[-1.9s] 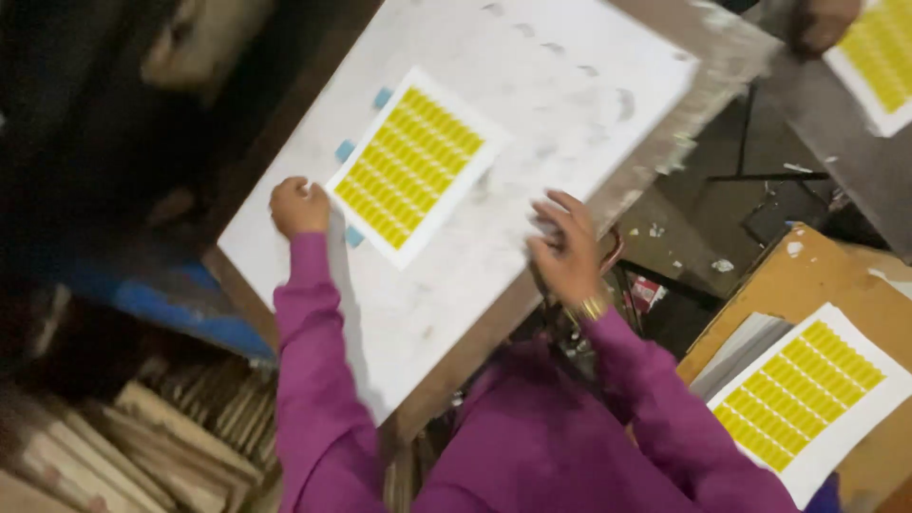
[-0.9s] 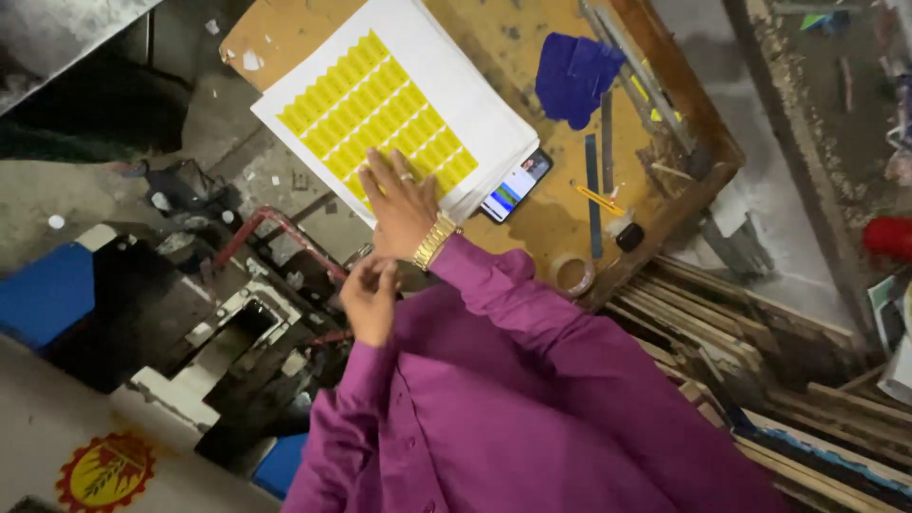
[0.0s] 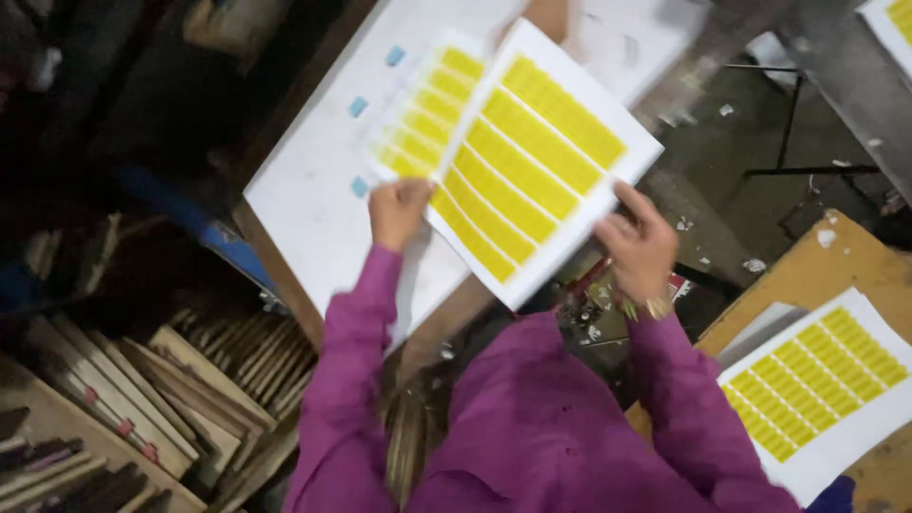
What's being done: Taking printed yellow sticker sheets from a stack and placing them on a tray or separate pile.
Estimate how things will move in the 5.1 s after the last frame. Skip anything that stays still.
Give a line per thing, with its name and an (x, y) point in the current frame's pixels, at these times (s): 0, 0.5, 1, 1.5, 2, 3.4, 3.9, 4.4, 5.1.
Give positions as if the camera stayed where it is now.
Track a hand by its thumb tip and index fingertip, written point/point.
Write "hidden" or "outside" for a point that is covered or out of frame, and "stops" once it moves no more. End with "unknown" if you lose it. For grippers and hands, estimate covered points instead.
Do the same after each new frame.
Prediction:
yellow sticker sheet: (530, 168) (415, 148) hidden hidden hidden hidden hidden hidden hidden
yellow sticker sheet: (812, 388) (812, 388) (812, 388) (895, 399) (802, 365) hidden hidden hidden (460, 201)
yellow sticker sheet: hidden hidden hidden hidden (860, 409) (860, 409) (899, 408) (817, 384) (417, 199)
left hand: (429, 186)/(425, 185) (338, 171)/(337, 176) (552, 231)/(551, 225) (737, 405)/(737, 399) (727, 401)/(729, 412) (422, 185)/(425, 182) (724, 410)/(729, 402) (724, 394)/(725, 395) (348, 203)/(347, 203)
right hand: (600, 223)/(619, 185) (498, 199)/(512, 158) (738, 365)/(808, 362) (781, 400)/(835, 384) (765, 383)/(756, 361) (737, 378)/(811, 379) (774, 401)/(822, 385) (807, 425)/(832, 408) (461, 255)/(479, 219)

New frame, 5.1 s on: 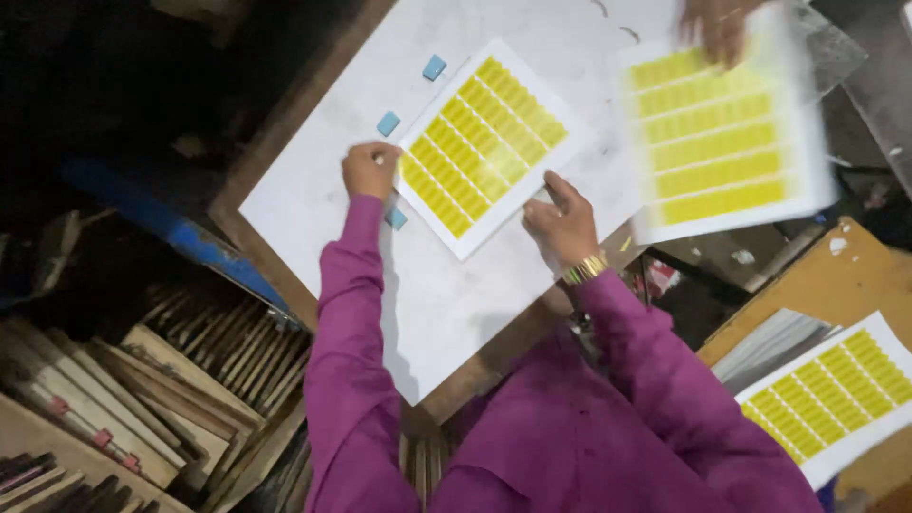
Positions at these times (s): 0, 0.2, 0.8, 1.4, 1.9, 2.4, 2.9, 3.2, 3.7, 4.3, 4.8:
yellow sticker sheet: (482, 148) (469, 141) hidden hidden hidden (639, 175) (639, 175) hidden hidden hidden hidden
yellow sticker sheet: (824, 399) (824, 399) (824, 399) (857, 366) (781, 376) (495, 155) (415, 141) stops
yellow sticker sheet: hidden hidden hidden hidden (841, 403) (841, 403) (841, 403) (841, 403) (903, 412) (887, 407) (528, 196)
left hand: (398, 151)/(395, 151) (379, 150)/(375, 153) (580, 246)/(582, 235) (769, 400)/(767, 398) (745, 376)/(741, 378) (407, 166)/(403, 166) (324, 143)/(316, 138) (491, 196)/(493, 184) (737, 417)/(740, 410) (799, 403)/(787, 405) (422, 199)/(418, 197)
right hand: (530, 212)/(546, 175) (519, 209)/(534, 173) (773, 353)/(840, 352) (830, 400)/(886, 390) (807, 365)/(786, 335) (548, 217)/(560, 179) (577, 251)/(580, 210) (777, 352)/(821, 332) (778, 403)/(858, 397) (817, 430)/(853, 414) (600, 250)/(604, 218)

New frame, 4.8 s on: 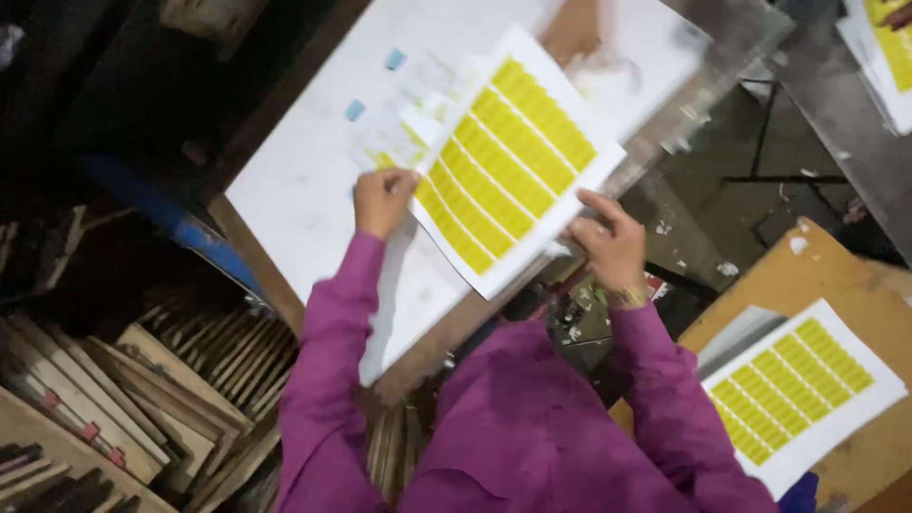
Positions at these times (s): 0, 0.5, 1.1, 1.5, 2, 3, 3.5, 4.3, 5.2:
yellow sticker sheet: (506, 165) (843, 98) (843, 98) (843, 98) (843, 98) (843, 98) (843, 98) (843, 98) hidden
yellow sticker sheet: (788, 392) (788, 392) (788, 392) (794, 371) (724, 355) (895, 105) stops
yellow sticker sheet: hidden hidden hidden hidden (769, 403) (769, 403) (769, 403) (766, 387) (419, 147)
left hand: (414, 176)/(410, 176) (316, 172)/(313, 172) (632, 336)/(634, 328) (729, 411)/(737, 399) (724, 368)/(718, 370) (283, 151)/(280, 148) (569, 310)/(571, 298) (720, 408)/(720, 406) (332, 149)/(328, 151)
right hand: (576, 223)/(580, 195) (489, 206)/(495, 167) (726, 379)/(794, 376) (754, 398)/(810, 386) (774, 403)/(800, 382) (506, 235)/(516, 203) (674, 382)/(739, 376) (765, 438)/(809, 429) (465, 199)/(482, 164)

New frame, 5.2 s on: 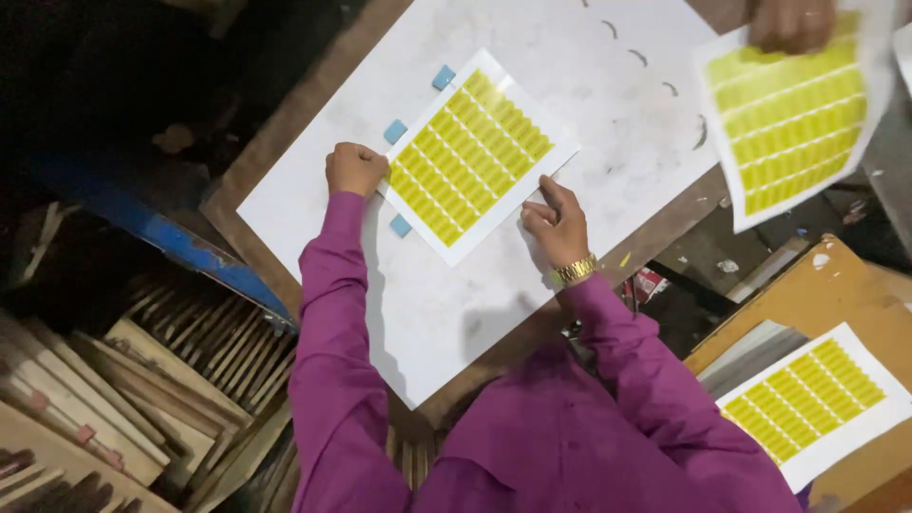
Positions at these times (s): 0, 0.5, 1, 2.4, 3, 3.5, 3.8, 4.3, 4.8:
yellow sticker sheet: (470, 157) outside stops
yellow sticker sheet: (802, 403) (802, 403) (861, 418) (496, 167) (859, 89) stops
yellow sticker sheet: hidden hidden hidden (821, 413) (821, 413) (854, 404) (847, 402) (744, 363) (492, 149)
left hand: (381, 157)/(376, 159) (446, 139)/(445, 134) (719, 412)/(725, 402) (413, 159)/(406, 160) (462, 153)/(460, 143) (728, 403)/(730, 396) (763, 420)/(753, 420) (709, 379)/(707, 384) (415, 155)/(408, 157)
right hand: (528, 214)/(545, 178) (750, 366)/(794, 341) (766, 404)/(823, 385) (545, 220)/(559, 188) (741, 345)/(784, 326) (755, 395)/(815, 380) (787, 407)/(840, 396) (753, 359)/(758, 333) (547, 201)/(563, 169)

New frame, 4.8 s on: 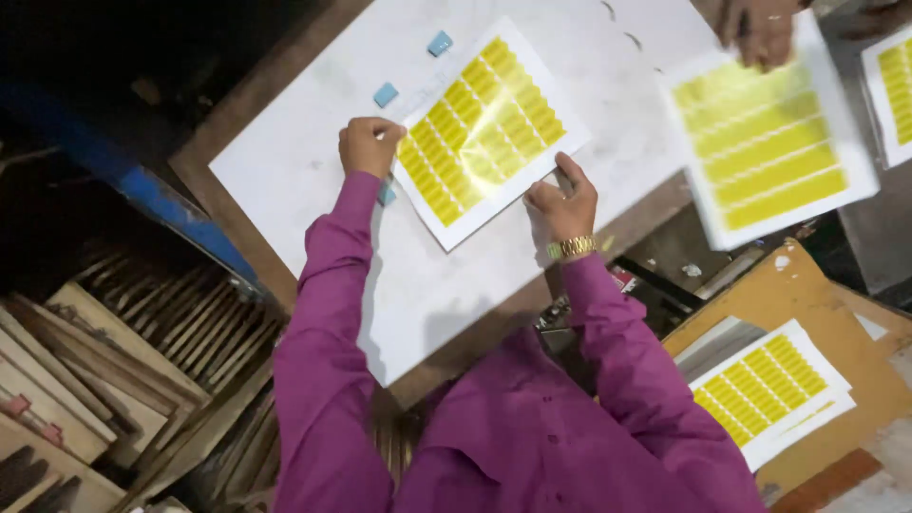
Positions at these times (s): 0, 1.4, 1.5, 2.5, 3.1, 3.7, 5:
yellow sticker sheet: (482, 133) hidden hidden (866, 149) (866, 149) (866, 149) hidden
yellow sticker sheet: (758, 392) (783, 411) (775, 408) (464, 153) (882, 101) stops
yellow sticker sheet: hidden hidden hidden (763, 424) (763, 424) (824, 438) (474, 150)
left hand: (402, 128)/(395, 129) (709, 414)/(710, 409) (718, 414)/(719, 411) (380, 145)/(376, 145) (419, 130)/(419, 130) (709, 426)/(712, 422) (390, 137)/(389, 140)
right hand: (536, 188)/(554, 157) (758, 426)/(800, 412) (781, 442)/(822, 431) (512, 222)/(531, 186) (713, 356)/(755, 342) (736, 416)/(781, 399) (525, 210)/(547, 176)

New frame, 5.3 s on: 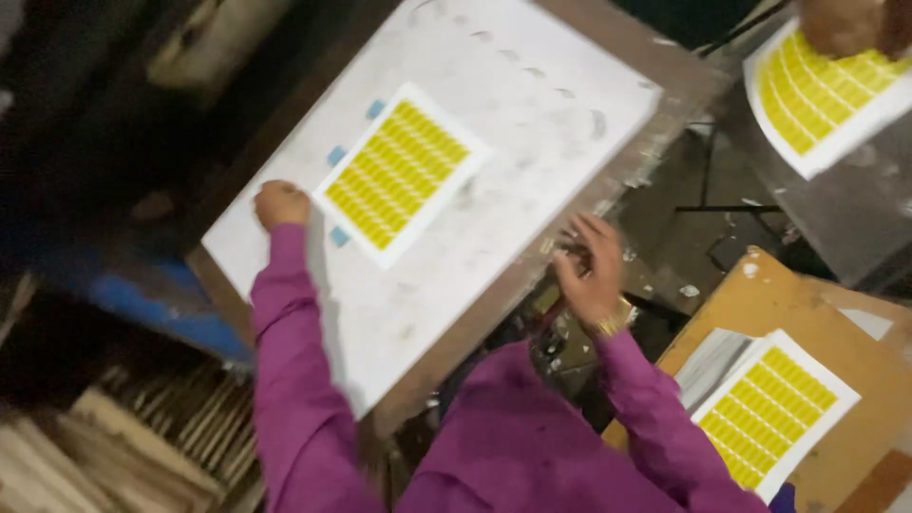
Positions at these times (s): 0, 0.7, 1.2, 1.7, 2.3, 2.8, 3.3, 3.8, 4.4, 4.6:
yellow sticker sheet: (767, 416) (839, 455) (842, 442) (683, 339) (458, 197) (394, 167) stops
yellow sticker sheet: hidden hidden hidden (808, 448) (808, 448) (816, 429) (822, 414) (782, 429) (520, 151) (467, 136)
left hand: (295, 193)/(293, 188) (695, 427)/(698, 422) (744, 428)/(745, 427) (590, 312)/(586, 307) (381, 191)/(380, 195) (538, 270)/(539, 262) (743, 448)/(739, 428) (748, 417)/(749, 417) (431, 171)/(428, 169) (387, 147)/(385, 148)
right hand: (560, 254)/(574, 215) (726, 421)/(762, 399) (778, 451)/(810, 441) (674, 315)/(669, 296) (528, 247)/(544, 215) unknown

